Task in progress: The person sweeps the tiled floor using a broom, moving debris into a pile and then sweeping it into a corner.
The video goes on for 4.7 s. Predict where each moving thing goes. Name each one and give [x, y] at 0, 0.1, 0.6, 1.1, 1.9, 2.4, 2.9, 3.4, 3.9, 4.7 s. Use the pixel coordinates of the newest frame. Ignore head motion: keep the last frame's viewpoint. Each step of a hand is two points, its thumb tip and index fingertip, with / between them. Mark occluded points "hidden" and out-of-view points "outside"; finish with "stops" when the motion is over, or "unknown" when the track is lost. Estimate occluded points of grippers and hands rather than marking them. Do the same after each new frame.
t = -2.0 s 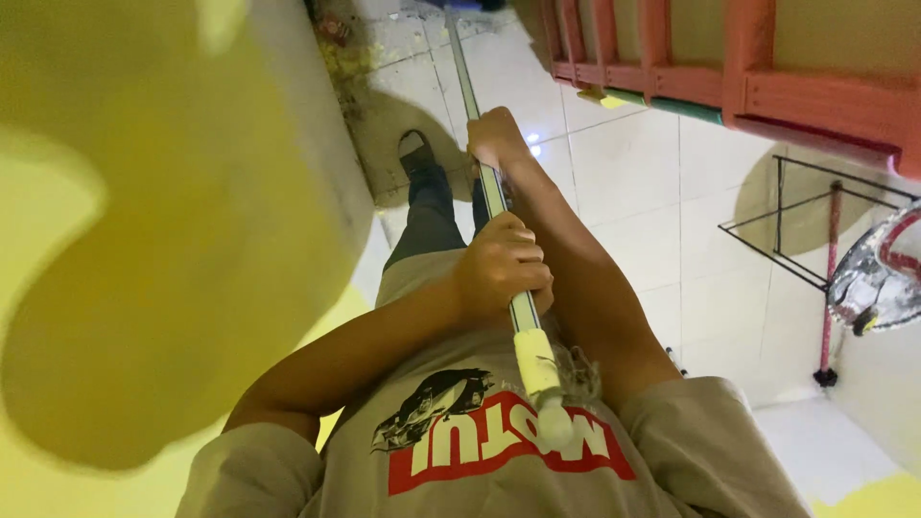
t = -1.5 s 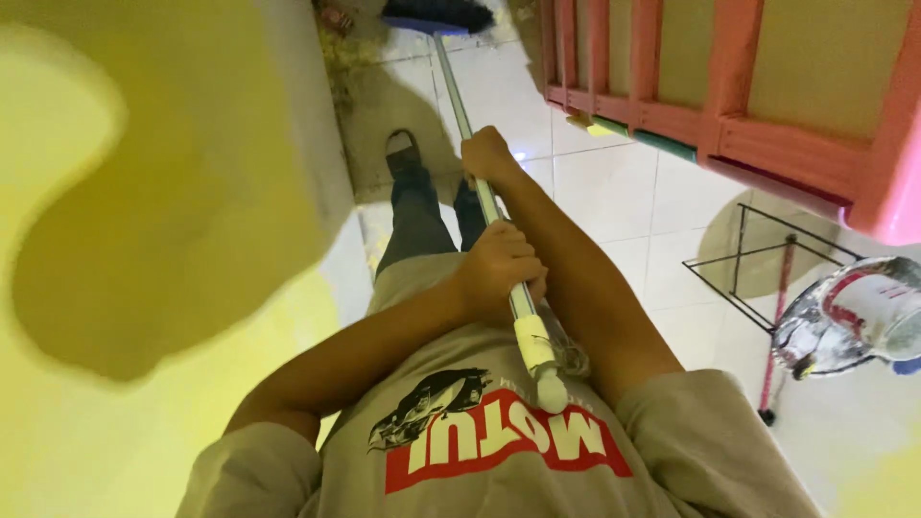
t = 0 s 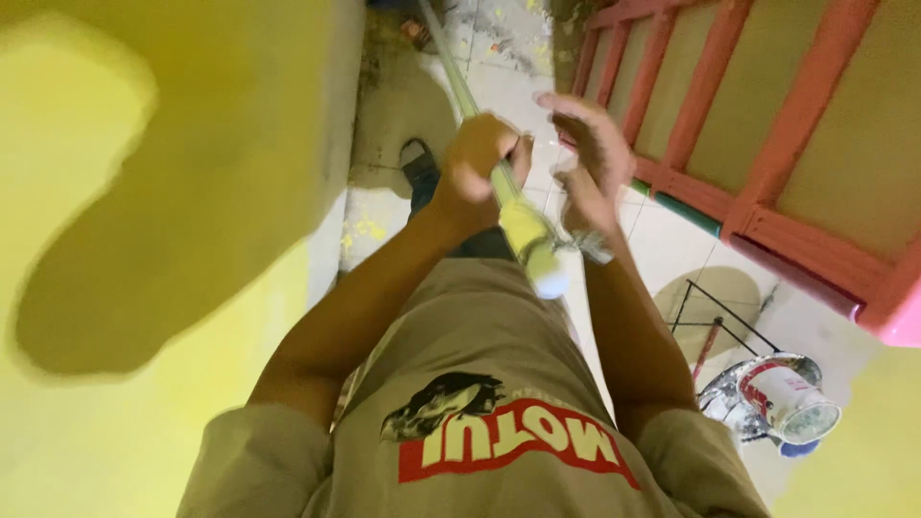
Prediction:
broom with blue head and black bristles: [472, 118] [474, 104] [490, 92] [529, 94] [538, 90] [552, 100] [531, 47] [521, 60] [525, 67] [521, 92]
left hand: [530, 143]/[512, 162] [533, 118]/[519, 131] [505, 66]/[496, 68] [518, 55]/[513, 51] [520, 57]/[514, 75] [555, 84]/[543, 100] [534, 46]/[526, 57] [516, 39]/[513, 53] [517, 42]/[508, 55] [518, 72]/[509, 84]
right hand: [559, 167]/[557, 115] [554, 208]/[580, 159] [498, 133]/[497, 141] [557, 177]/[572, 185] [580, 184]/[599, 190] [604, 191]/[626, 201] [579, 127]/[603, 133] [553, 132]/[576, 138] [567, 176]/[593, 182] [568, 194]/[588, 200]

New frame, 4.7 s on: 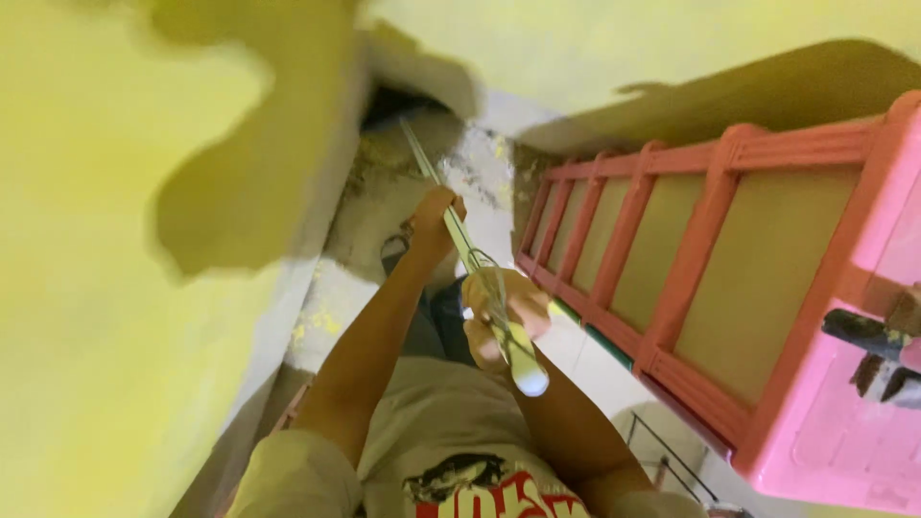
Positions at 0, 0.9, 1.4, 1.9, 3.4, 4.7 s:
broom with blue head and black bristles: [453, 224] [454, 245] [441, 251] [465, 303] [505, 333] [515, 316]
left hand: [462, 206]/[454, 213] [463, 223]/[457, 230] [455, 226]/[450, 236] [479, 275]/[470, 281] [502, 305]/[496, 309] [505, 296]/[500, 296]
right hand: [469, 312]/[485, 319] [458, 332]/[476, 330] [451, 345]/[465, 351] [479, 410]/[498, 421] [538, 444]/[539, 454] [535, 421]/[522, 425]

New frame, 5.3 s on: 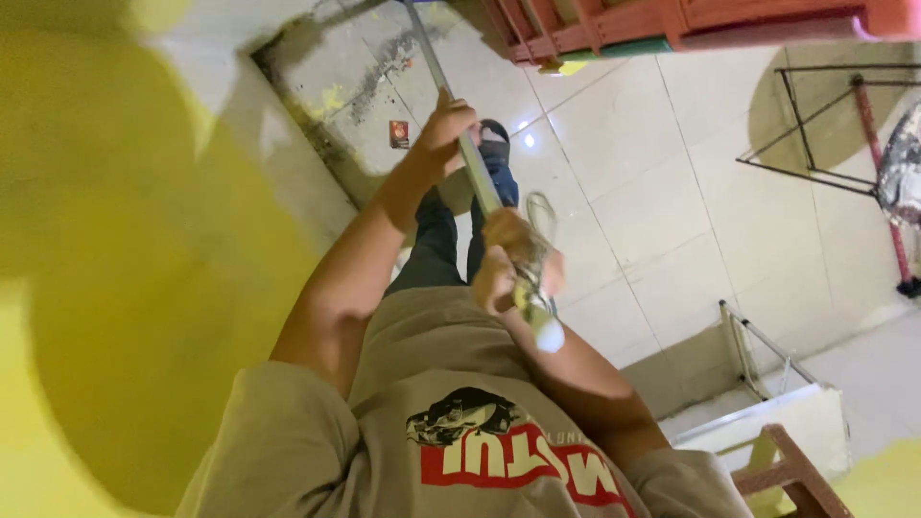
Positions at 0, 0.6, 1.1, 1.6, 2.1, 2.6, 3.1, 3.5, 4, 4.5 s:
broom with blue head and black bristles: [469, 150] [481, 196] [470, 206] [455, 150] [465, 209] [467, 180] [455, 195] [446, 240] [376, 187] [436, 217]
left hand: [481, 142]/[471, 142] [491, 171]/[481, 177] [483, 179]/[471, 183] [474, 126]/[466, 130] [486, 185]/[477, 190] [480, 153]/[476, 161] [469, 158]/[459, 162] [472, 208]/[464, 211] [404, 148]/[399, 153] [458, 171]/[452, 179]
right hand: [496, 267]/[499, 276] [532, 347]/[537, 355] [499, 336]/[500, 345] [475, 243]/[484, 265] [495, 366]/[497, 364] [492, 303]/[501, 315] [468, 294]/[479, 301] [468, 370]/[476, 375] [395, 288]/[405, 294] [471, 332]/[483, 344]

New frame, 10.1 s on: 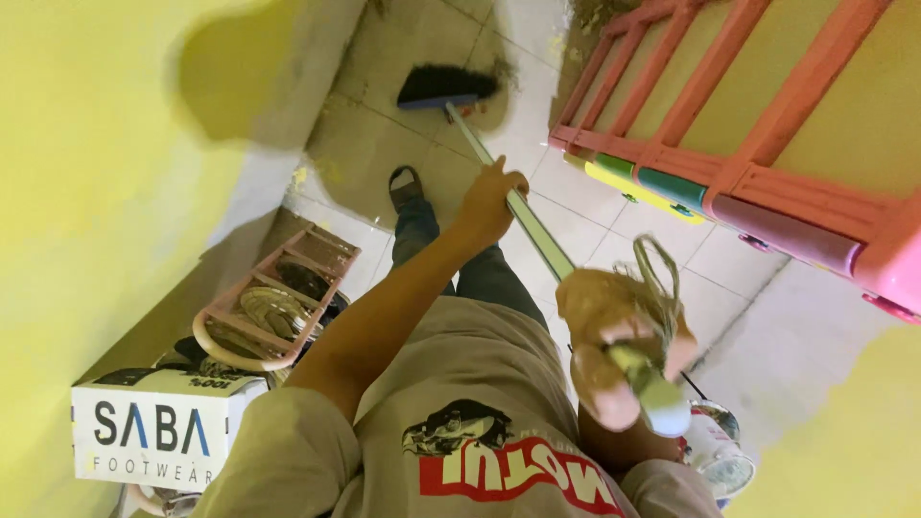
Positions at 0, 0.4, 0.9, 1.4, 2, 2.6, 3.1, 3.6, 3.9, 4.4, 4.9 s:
broom with blue head and black bristles: [518, 206] [518, 154] [530, 164] [543, 181] [563, 167] [578, 213] [582, 137] [575, 243] [535, 204] [469, 146] [536, 290]
small red packet: [463, 109] [444, 160] stops
left hand: [521, 198]/[523, 194] [515, 131]/[521, 119] [524, 153]/[521, 151] [529, 165]/[544, 147] [552, 160]/[555, 158] [560, 193]/[566, 183] [554, 126]/[560, 120] [557, 241]/[563, 228] [520, 185]/[543, 163] [475, 109]/[480, 107] [523, 253]/[529, 240]

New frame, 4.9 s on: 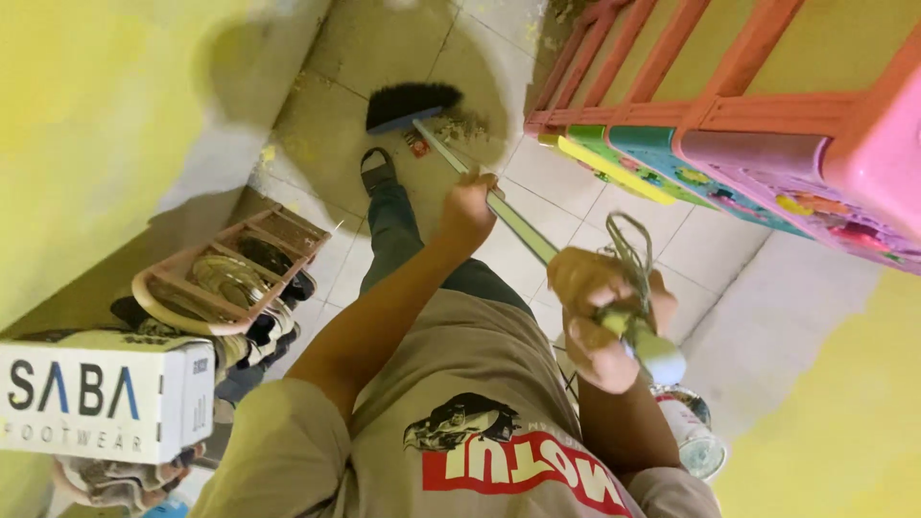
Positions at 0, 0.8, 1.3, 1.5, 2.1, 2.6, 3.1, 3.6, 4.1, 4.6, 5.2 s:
broom with blue head and black bristles: [499, 207] [484, 178] [519, 255] [517, 228] [521, 217] [505, 203] [443, 101] [442, 159] outside outside outside
left hand: [490, 196]/[496, 182] [472, 166]/[477, 154] [508, 247]/[517, 222] [511, 214]/[518, 195] [504, 209]/[512, 193] [490, 190]/[513, 165] [449, 92]/[450, 85] [455, 143]/[464, 127] [473, 4]/outside outside outside
right hand: [570, 327]/[588, 326] [516, 286]/[536, 282] [607, 436]/[624, 412] [605, 435]/[618, 399] [561, 324]/[575, 310] [578, 382]/[597, 366] [440, 159]/[459, 176] [482, 264]/[479, 260] [479, 74]/[485, 79] outside outside

